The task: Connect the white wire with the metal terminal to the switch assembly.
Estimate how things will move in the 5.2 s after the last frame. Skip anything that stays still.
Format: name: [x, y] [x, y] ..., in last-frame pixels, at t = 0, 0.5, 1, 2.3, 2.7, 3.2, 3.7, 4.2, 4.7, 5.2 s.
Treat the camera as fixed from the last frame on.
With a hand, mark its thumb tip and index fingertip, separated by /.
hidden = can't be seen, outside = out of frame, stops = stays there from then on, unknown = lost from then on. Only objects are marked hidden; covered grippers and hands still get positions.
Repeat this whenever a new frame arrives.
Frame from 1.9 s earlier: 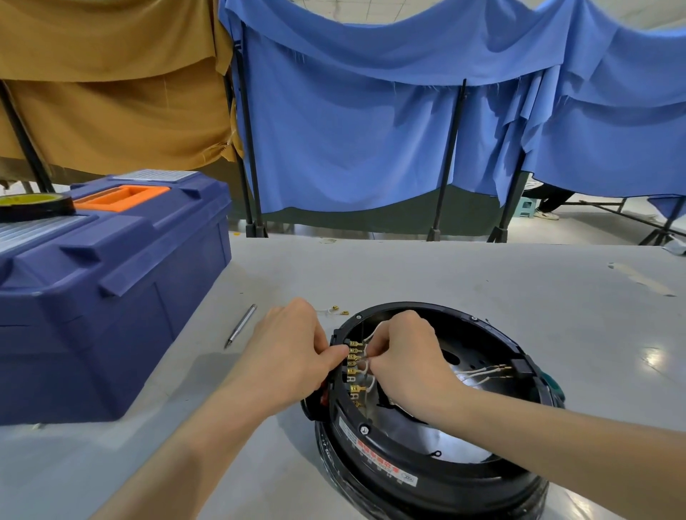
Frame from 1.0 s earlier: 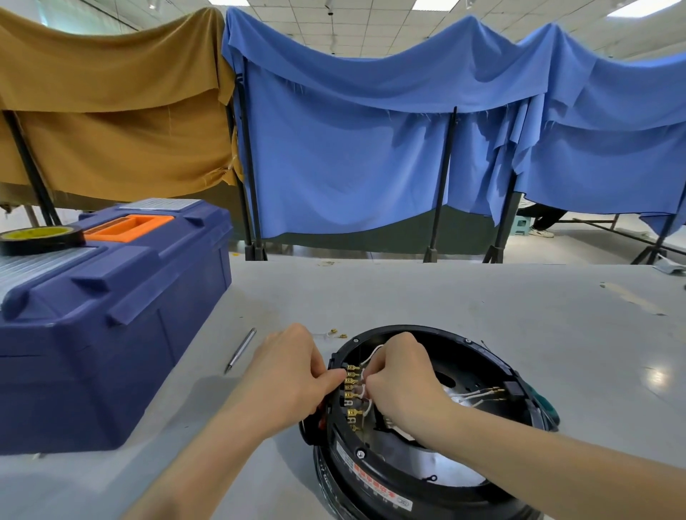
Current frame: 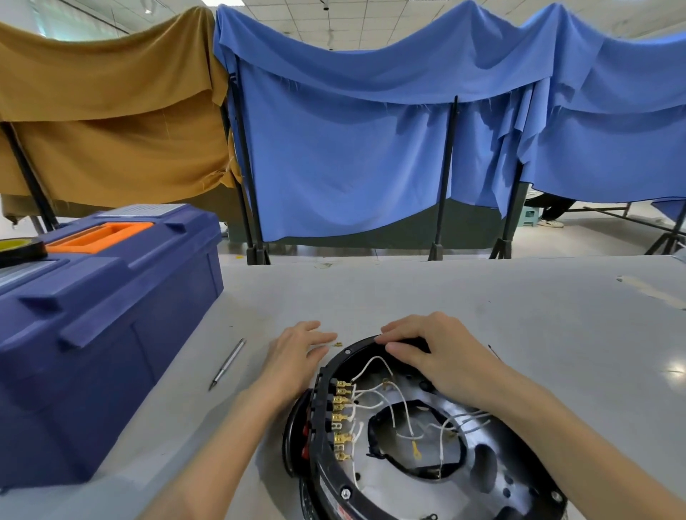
round black cooker housing: [427, 442] [424, 447] [429, 460] stops
short white wire with brass terminals: [333, 344] [329, 343] [379, 355] [392, 339] [393, 347] [397, 425] [361, 452] [354, 442] stops
left hand: [324, 345]/[334, 334] [323, 340]/[324, 343] [377, 341]/[375, 327] [406, 324]/[389, 324] [366, 311]/[361, 322] [347, 371]/[318, 390] [326, 405]/[292, 439] [330, 402]/[290, 438] [330, 403]/[290, 434] [330, 403]/[290, 432]
right hand: [386, 343]/[370, 338] [391, 344]/[371, 337] [377, 336]/[374, 338] [374, 343]/[379, 342] [384, 328]/[381, 306] [390, 406]/[393, 405] [367, 441]/[370, 444] [361, 443]/[360, 439] [349, 435]/[358, 435] [354, 429]/[360, 436]

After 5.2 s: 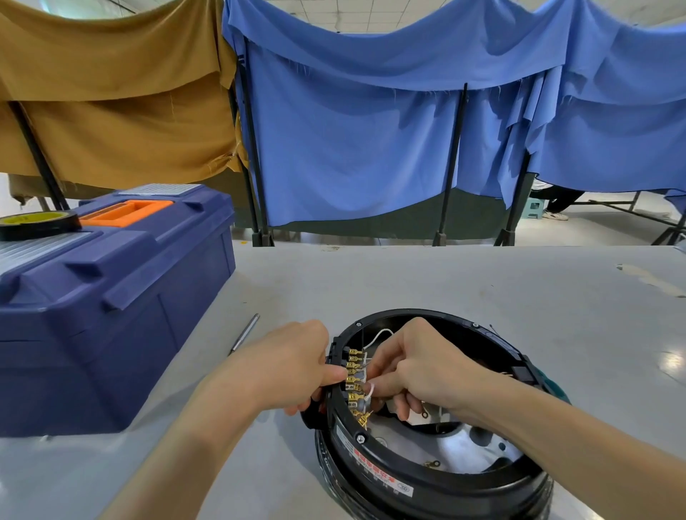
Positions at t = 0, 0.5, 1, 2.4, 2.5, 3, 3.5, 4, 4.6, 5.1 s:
short white wire with brass terminals: [370, 395] [370, 394] [371, 395] [373, 394] [372, 397] [363, 407] [360, 406] [365, 407] [360, 403] [360, 403]
left hand: [345, 365]/[310, 388] [346, 365]/[309, 389] [348, 366]/[312, 392] [348, 368]/[310, 393] [348, 366]/[311, 398] [341, 389]/[311, 412] stops
right hand: [367, 388]/[373, 392] [362, 393]/[370, 387] [371, 390]/[371, 395] [375, 389]/[373, 374] [375, 396]/[374, 387] [356, 409]/[360, 416] [349, 403]/[357, 401] [366, 393]/[378, 410] [354, 415]/[365, 423] [355, 416]/[368, 423]

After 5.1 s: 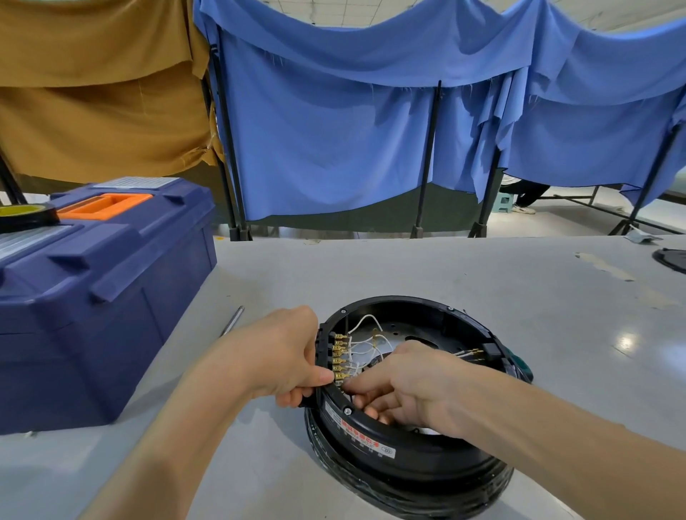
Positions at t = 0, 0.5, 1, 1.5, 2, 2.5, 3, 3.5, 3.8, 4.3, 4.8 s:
short white wire with brass terminals: [346, 382] [349, 383] [351, 383] [348, 380] [353, 383] [354, 382] [350, 383] [355, 383] [350, 383] [357, 382] [359, 371]
right hand: [342, 394]/[354, 399] [347, 390]/[353, 393] [347, 389]/[355, 393] [343, 392]/[347, 394] [350, 387]/[356, 392] [352, 388]/[356, 392] [350, 392]/[349, 392] [354, 389]/[359, 392] [356, 398]/[352, 394] [368, 392]/[359, 388] [357, 375]/[353, 374]

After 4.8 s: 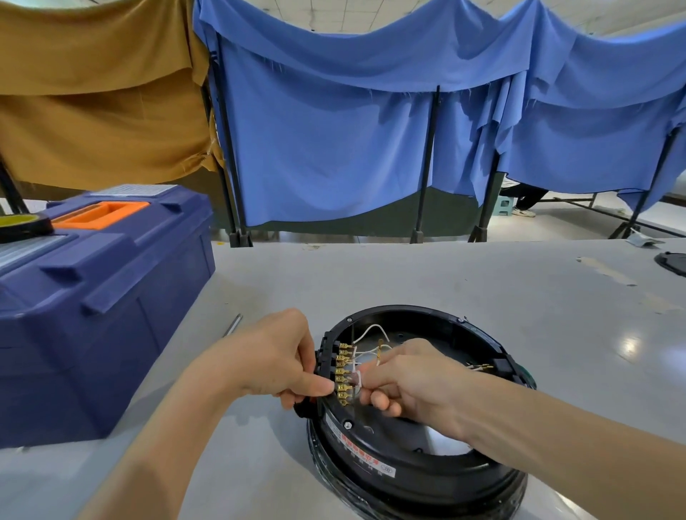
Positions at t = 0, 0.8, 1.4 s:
round black cooker housing: [418, 413] [417, 397] [380, 377]
left hand: [335, 383]/[302, 390] [352, 354]/[314, 346] [307, 323]/[300, 337]
right hand: [355, 387]/[352, 385] [445, 317]/[445, 326] [444, 323]/[424, 306]

